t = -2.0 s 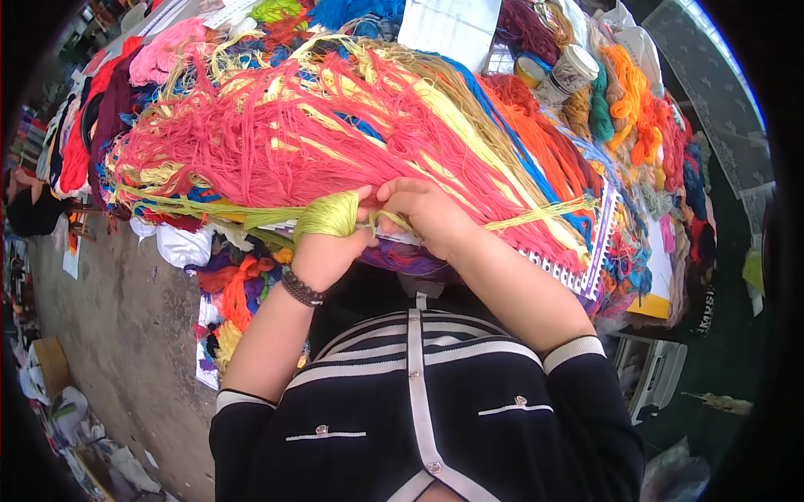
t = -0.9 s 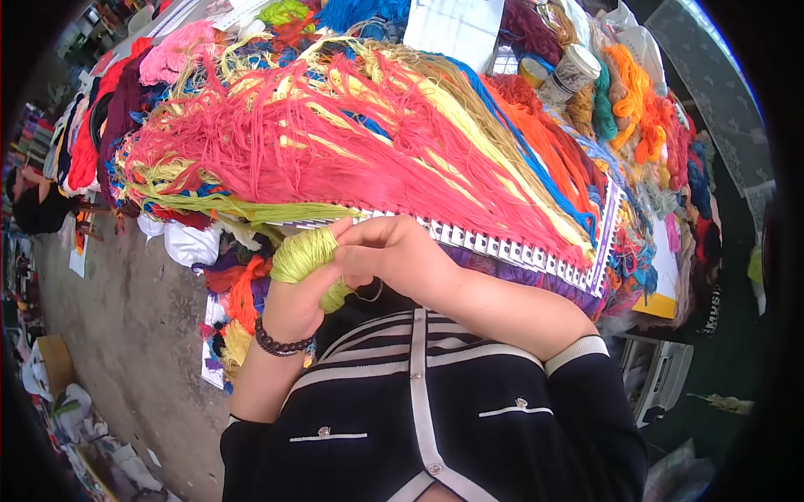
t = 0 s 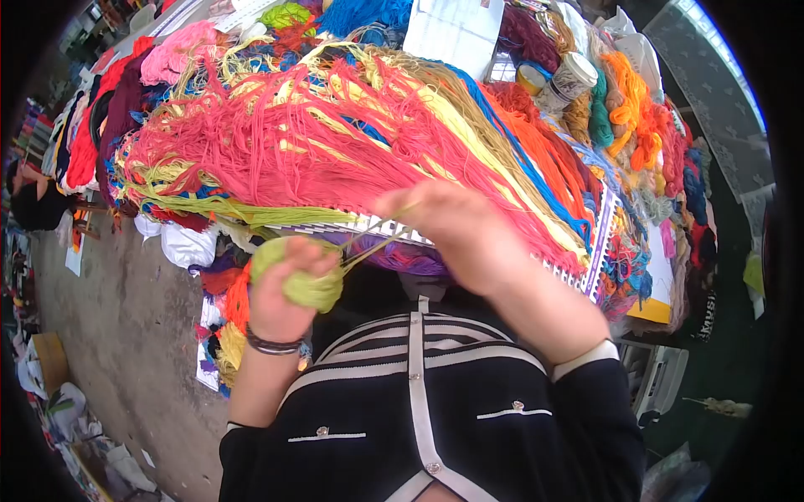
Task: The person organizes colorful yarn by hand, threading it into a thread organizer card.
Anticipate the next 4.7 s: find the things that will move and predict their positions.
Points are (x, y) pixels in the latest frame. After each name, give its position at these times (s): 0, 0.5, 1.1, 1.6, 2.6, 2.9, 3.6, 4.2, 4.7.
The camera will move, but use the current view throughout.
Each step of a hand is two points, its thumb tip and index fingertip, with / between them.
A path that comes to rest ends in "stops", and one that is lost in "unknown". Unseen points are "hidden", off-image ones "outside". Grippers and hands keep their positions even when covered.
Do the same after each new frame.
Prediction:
lime green yarn skein: (299, 274) (241, 300) (326, 226) (334, 219) (329, 219) (327, 217) (338, 210) (257, 243) (320, 263)
lime green yarn strand: (374, 241) (599, 199) (526, 214) (522, 214) (525, 212) (524, 215) (512, 218) hidden hidden
left hand: (297, 262)/(301, 236) (179, 287)/(178, 273) (353, 219)/(360, 214) (369, 220)/(367, 209) (357, 210)/(352, 196) (364, 213)/(358, 199) (364, 221)/(375, 188) (258, 229)/(268, 210) (353, 271)/(359, 230)
right hand: (414, 213)/(403, 211) (728, 159)/(721, 155) (386, 224)/(391, 232) (387, 218)/(396, 231) (401, 211)/(395, 209) (403, 213)/(394, 210) (403, 206)/(396, 201) (378, 233)/(376, 219) (358, 265)/(358, 273)

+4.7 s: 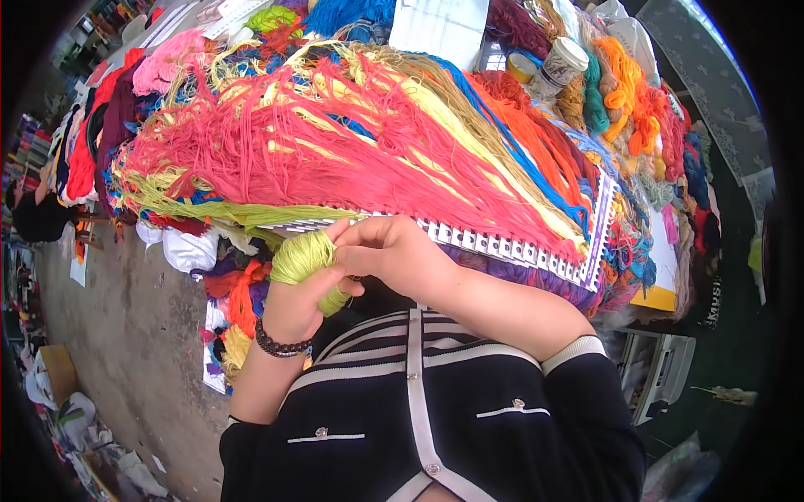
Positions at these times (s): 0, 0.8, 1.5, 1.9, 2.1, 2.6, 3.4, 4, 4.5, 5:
lime green yarn skein: (305, 260) (311, 261) (304, 263) (283, 276) (255, 283) (317, 232) (325, 215) (308, 233) (271, 255) (313, 265)
lime green yarn strand: hidden hidden hidden (462, 222) (564, 189) (534, 218) (530, 217) (355, 210) hidden hidden
left hand: (338, 266)/(344, 225) (338, 267)/(348, 230) (332, 247)/(344, 236) (219, 254)/(224, 251) (180, 275)/(184, 275) (353, 220)/(363, 214) (362, 212)/(356, 197) (312, 191)/(322, 182) (281, 240)/(289, 224) (349, 271)/(355, 231)
right hand: (342, 259)/(342, 268) (344, 254)/(335, 264) (351, 254)/(348, 260) (594, 157)/(584, 167) (706, 130)/(703, 122) (392, 220)/(392, 230) (397, 212)/(393, 215) (395, 212)/(391, 204) (370, 231)/(365, 225) (351, 261)/(354, 274)

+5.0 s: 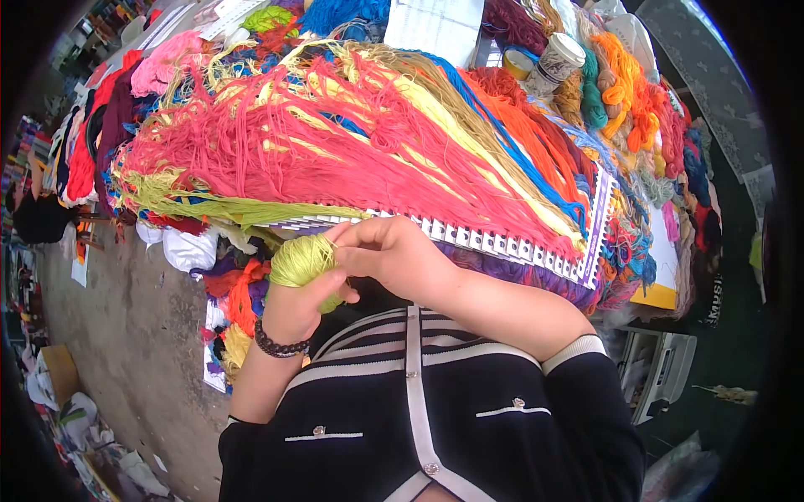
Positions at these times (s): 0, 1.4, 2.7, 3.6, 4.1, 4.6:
lime green yarn skein: (304, 262) (262, 273) (327, 213) (260, 227) (296, 253) (305, 260)
lime green yarn strand: hidden (592, 191) (533, 214) (312, 203) hidden hidden
left hand: (339, 268)/(346, 228) (234, 258)/(243, 237) (367, 212)/(361, 198) (236, 185)/(240, 165) (328, 254)/(334, 217) (342, 268)/(347, 224)
right hand: (341, 258)/(344, 270) (632, 125)/(632, 115) (404, 207)/(402, 208) (404, 215)/(398, 205) (339, 253)/(341, 262) (347, 258)/(349, 267)

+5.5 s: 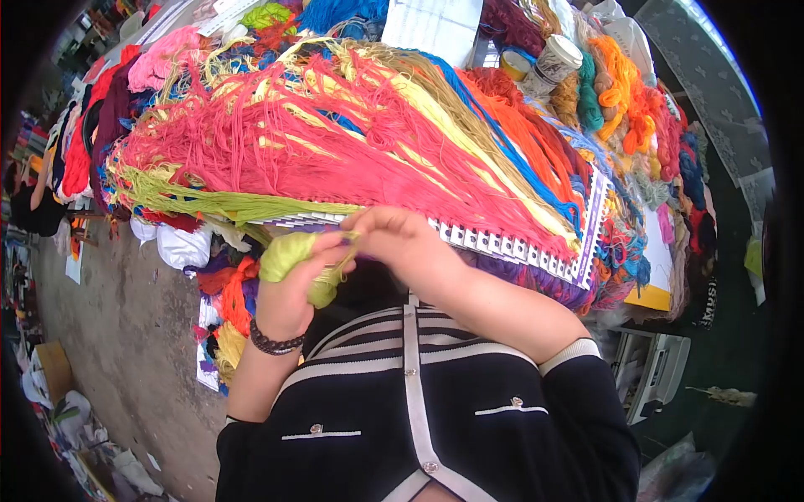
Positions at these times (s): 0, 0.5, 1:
lime green yarn skein: (297, 261) (262, 268) (344, 221)
lime green yarn strand: (349, 238) (600, 190) (540, 218)
left hand: (328, 262)/(339, 234) (236, 250)/(241, 229) (378, 216)/(385, 210)
right hand: (357, 240)/(354, 243) (637, 132)/(633, 120) (408, 218)/(412, 233)

